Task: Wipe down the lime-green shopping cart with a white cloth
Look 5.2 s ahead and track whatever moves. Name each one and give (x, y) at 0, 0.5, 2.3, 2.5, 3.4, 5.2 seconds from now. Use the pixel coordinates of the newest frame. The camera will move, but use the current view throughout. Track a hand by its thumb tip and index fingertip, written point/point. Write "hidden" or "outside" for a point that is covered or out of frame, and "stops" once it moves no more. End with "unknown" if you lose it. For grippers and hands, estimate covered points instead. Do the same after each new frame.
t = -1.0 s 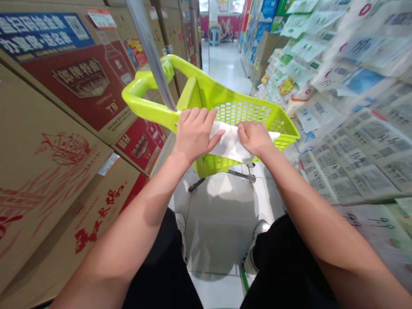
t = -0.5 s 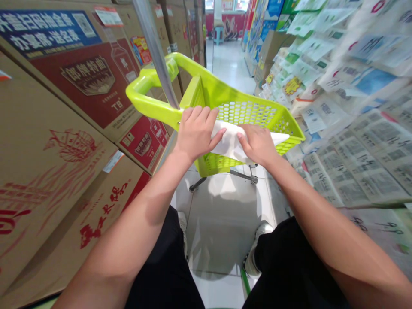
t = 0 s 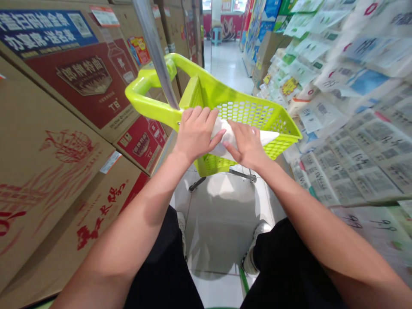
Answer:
lime-green shopping cart: (219, 112) (219, 111) (211, 118) (209, 116) (215, 116) (234, 118)
white cloth: (234, 139) (234, 139) (193, 150) (192, 149) (217, 164) (219, 170)
left hand: (227, 131)/(219, 114) (227, 132)/(217, 115) (189, 117)/(186, 112) (183, 113)/(181, 110) (186, 133)/(180, 125) (212, 141)/(203, 122)

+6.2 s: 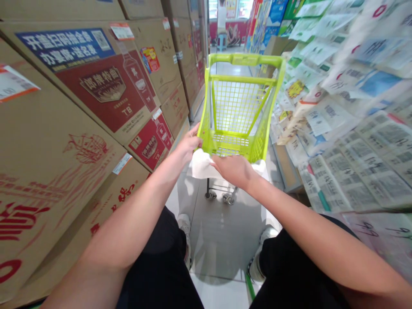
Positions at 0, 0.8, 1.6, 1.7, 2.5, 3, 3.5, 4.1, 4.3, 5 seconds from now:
lime-green shopping cart: (237, 120) (235, 118) (229, 116) (227, 116) (226, 115) (227, 116) (230, 116) (238, 118) (237, 118) (234, 118)
left hand: (203, 144)/(207, 122) (207, 140)/(206, 123) (200, 141)/(203, 123) (200, 138)/(200, 121) (203, 140)/(202, 124) (199, 142)/(202, 122) (214, 146)/(214, 126) (213, 147)/(209, 130) (203, 143)/(202, 129) (192, 141)/(198, 124)
right hand: (211, 165)/(217, 163) (218, 164)/(224, 163) (218, 162)/(225, 163) (221, 163)/(227, 162) (217, 164)/(225, 163) (218, 161)/(225, 160) (211, 163)/(217, 161) (207, 166)/(213, 166) (211, 169)/(219, 167) (214, 169)/(222, 168)

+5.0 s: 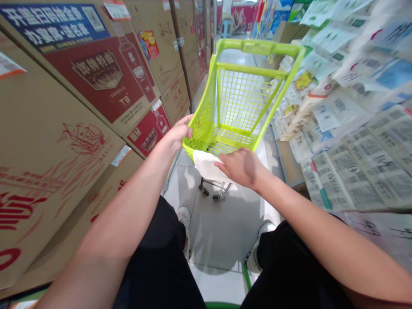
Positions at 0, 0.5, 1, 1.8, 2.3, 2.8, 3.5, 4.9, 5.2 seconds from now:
lime-green shopping cart: (237, 110) (237, 110) (239, 108) (238, 113) (234, 113) (232, 111) (229, 111) (225, 111) (231, 109)
white cloth: (215, 167) (206, 168) (224, 154) (272, 124) (261, 131) (254, 133) (251, 135) (248, 134) (271, 112)
left hand: (192, 134)/(199, 117) (181, 122)/(178, 114) (195, 149)/(191, 153) (215, 175)/(206, 173) (211, 179)/(200, 173) (219, 175)/(205, 170) (225, 173)/(216, 168) (220, 171)/(211, 168) (199, 170)/(195, 166)
right hand: (215, 164)/(223, 162) (209, 162)/(215, 164) (243, 124)/(239, 124) (242, 137)/(247, 143) (232, 146)/(237, 150) (228, 145)/(232, 151) (228, 156)/(233, 160) (235, 145)/(235, 146) (256, 125)/(253, 124)

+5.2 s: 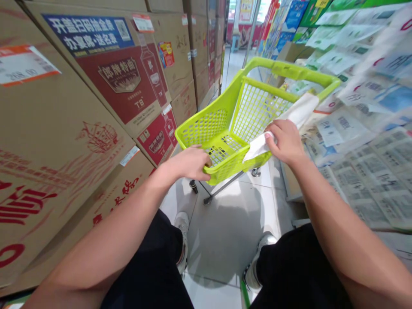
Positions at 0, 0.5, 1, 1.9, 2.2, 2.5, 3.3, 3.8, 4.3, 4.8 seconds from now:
lime-green shopping cart: (243, 120) (256, 123) (270, 129) (275, 132) (276, 132) (277, 132) (277, 132) (278, 131) stops
white cloth: (282, 125) (271, 138) (250, 153) (258, 158) (242, 157) (258, 158) (268, 155) (260, 155) (273, 155) (302, 151)
left hand: (209, 176)/(205, 172) (207, 148)/(200, 140) (222, 147)/(219, 137) (219, 134)/(222, 130) (217, 136)/(218, 136) (216, 131)/(221, 131) (219, 156)/(222, 143) (227, 139)/(222, 149) (214, 133)/(217, 125) (213, 142)/(219, 133)
right hand: (267, 137)/(263, 135) (264, 136)/(262, 127) (251, 139)/(258, 142) (259, 139)/(271, 148) (251, 142)/(260, 148) (265, 140)/(271, 145) (242, 136)/(255, 148) (240, 141)/(249, 147) (246, 143)/(253, 149) (278, 135)/(284, 144)

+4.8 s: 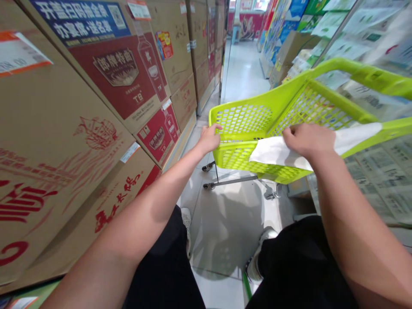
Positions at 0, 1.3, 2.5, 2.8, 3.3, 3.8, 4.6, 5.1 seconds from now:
lime-green shopping cart: (283, 123) (278, 120) (276, 120) (274, 121) (272, 119) stops
white cloth: (308, 146) (308, 143) (301, 143) (257, 148) (248, 148) (249, 144) (282, 139) (293, 135)
left hand: (215, 138)/(221, 128) (209, 137)/(218, 139) (210, 137)/(216, 141) (210, 137)/(216, 142) (211, 137)/(217, 142) (214, 138)/(221, 142) (213, 137)/(220, 140) (209, 137)/(214, 137)
right hand: (283, 129)/(289, 139) (270, 130)/(279, 138) (262, 130)/(268, 137) (245, 133)/(251, 142) (231, 148)/(234, 141) (228, 155)/(228, 141) (257, 130)/(259, 132) (274, 125)/(275, 131)

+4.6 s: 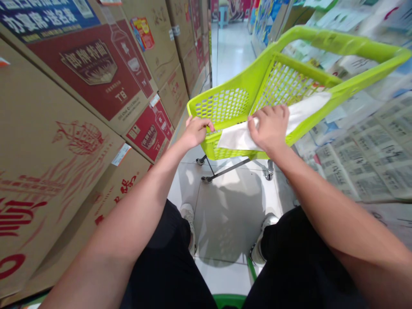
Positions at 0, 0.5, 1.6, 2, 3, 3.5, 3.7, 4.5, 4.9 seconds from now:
lime-green shopping cart: (259, 101) (262, 103) (267, 101) stops
white cloth: (274, 125) (285, 120) (250, 137) (270, 129) (257, 132) (260, 132) (297, 121) (264, 133) (305, 120)
left hand: (203, 130)/(211, 132) (199, 130)/(205, 130) (229, 131)/(223, 125) (221, 143)/(218, 135) (219, 142)/(215, 134) (223, 142)/(217, 137) (219, 140)/(213, 136) (224, 140)/(218, 137) (215, 137)/(210, 133)
right hand: (248, 118)/(251, 120) (265, 111)/(268, 118) (269, 84)/(272, 76) (241, 117)/(253, 126) (237, 127)/(243, 129) (233, 133)/(246, 130) (258, 125)/(274, 122) (230, 132)/(245, 130) (261, 118)/(279, 115)

